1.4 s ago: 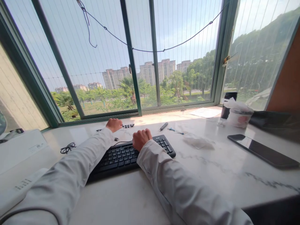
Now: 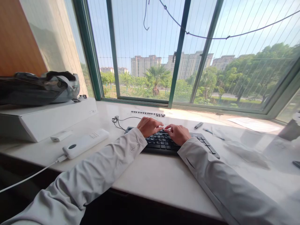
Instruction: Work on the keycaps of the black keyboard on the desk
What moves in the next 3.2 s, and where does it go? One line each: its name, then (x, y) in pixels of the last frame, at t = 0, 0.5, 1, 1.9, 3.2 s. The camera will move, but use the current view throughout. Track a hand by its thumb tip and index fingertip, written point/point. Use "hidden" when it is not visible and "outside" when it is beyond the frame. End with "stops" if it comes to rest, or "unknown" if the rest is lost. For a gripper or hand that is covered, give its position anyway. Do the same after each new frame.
small black keycap: (163, 129) (164, 133) (164, 134) (164, 134) (165, 136)
left hand: (164, 127)/(163, 126) (162, 134)/(164, 131) (158, 135)/(165, 133) (160, 135)/(165, 133) (162, 135)/(164, 135)
right hand: (165, 129)/(166, 129) (166, 133)/(166, 133) (166, 134)/(166, 133) (166, 134)/(166, 133) (166, 134)/(170, 138)

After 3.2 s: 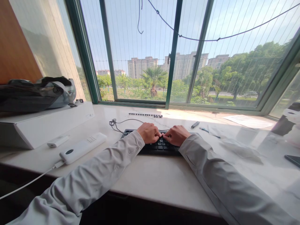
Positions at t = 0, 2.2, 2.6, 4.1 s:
left hand: (159, 136)/(161, 136) (152, 124)/(152, 126) (156, 117)/(154, 116) (156, 113)/(154, 114)
right hand: (163, 135)/(168, 138) (173, 132)/(172, 129) (173, 132)/(172, 129) unknown

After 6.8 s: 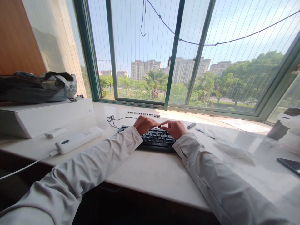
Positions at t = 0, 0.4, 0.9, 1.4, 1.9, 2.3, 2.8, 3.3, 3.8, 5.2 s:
small black keycap: (159, 127) (160, 125) (160, 126) (161, 130) stops
left hand: (157, 125)/(160, 126) (158, 125)/(158, 123) (157, 127)/(159, 124) (156, 127)/(160, 128) (152, 131)/(161, 133) (152, 132)/(161, 132) (152, 132)/(160, 132) (153, 132)/(160, 133) (153, 132)/(161, 133) (159, 131)/(159, 131)
right hand: (161, 127)/(161, 125) (161, 126)/(162, 125) (161, 128)/(163, 127) (161, 131)/(163, 131) stops

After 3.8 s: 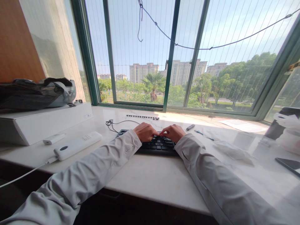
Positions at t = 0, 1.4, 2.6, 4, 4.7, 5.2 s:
small black keycap: (159, 136) (159, 134) (158, 128) (158, 125) (159, 128) (159, 132)
left hand: (152, 135)/(160, 135) (158, 134)/(158, 133) (158, 130)/(160, 128) (159, 127)/(158, 123) (159, 130)/(160, 128) (159, 133)/(160, 132)
right hand: (160, 134)/(160, 133) (160, 134)/(161, 134) (159, 130)/(158, 130) (160, 124)/(157, 125) (160, 129)/(160, 129) (159, 134)/(160, 133)

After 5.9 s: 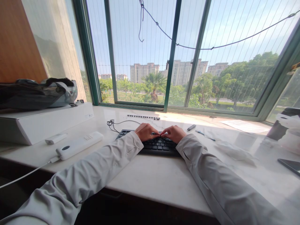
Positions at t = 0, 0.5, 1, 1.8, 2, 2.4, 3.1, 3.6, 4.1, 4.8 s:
left hand: (159, 136)/(160, 135) (159, 136)/(160, 135) (158, 137)/(160, 137) (156, 132)/(156, 133) (154, 129)/(153, 130) (154, 128)/(152, 130) (148, 123)/(144, 125) (156, 119)/(153, 119) (155, 119)/(154, 119) (162, 121)/(160, 121)
right hand: (161, 135)/(161, 134) (161, 135)/(161, 134) (163, 137)/(162, 136) (164, 134)/(164, 135) (164, 133)/(163, 132) (162, 135)/(162, 136) (172, 129)/(172, 129) (172, 130)/(172, 130) (172, 129)/(171, 130) (169, 127)/(170, 129)

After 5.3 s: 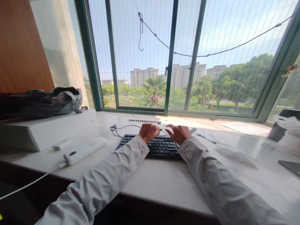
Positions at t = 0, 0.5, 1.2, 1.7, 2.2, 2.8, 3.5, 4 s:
left hand: (160, 130)/(158, 131) (159, 132)/(157, 133) (160, 134)/(157, 135) (161, 133)/(161, 130) (162, 134)/(161, 131) (162, 133)/(161, 130) (163, 132)/(162, 127) (164, 131)/(163, 127)
right hand: (166, 129)/(167, 126) (163, 133)/(163, 130) (162, 134)/(163, 133) (164, 134)/(164, 131) (164, 134)/(164, 131) (164, 133)/(164, 130) (162, 130)/(163, 132) (163, 129)/(163, 130)

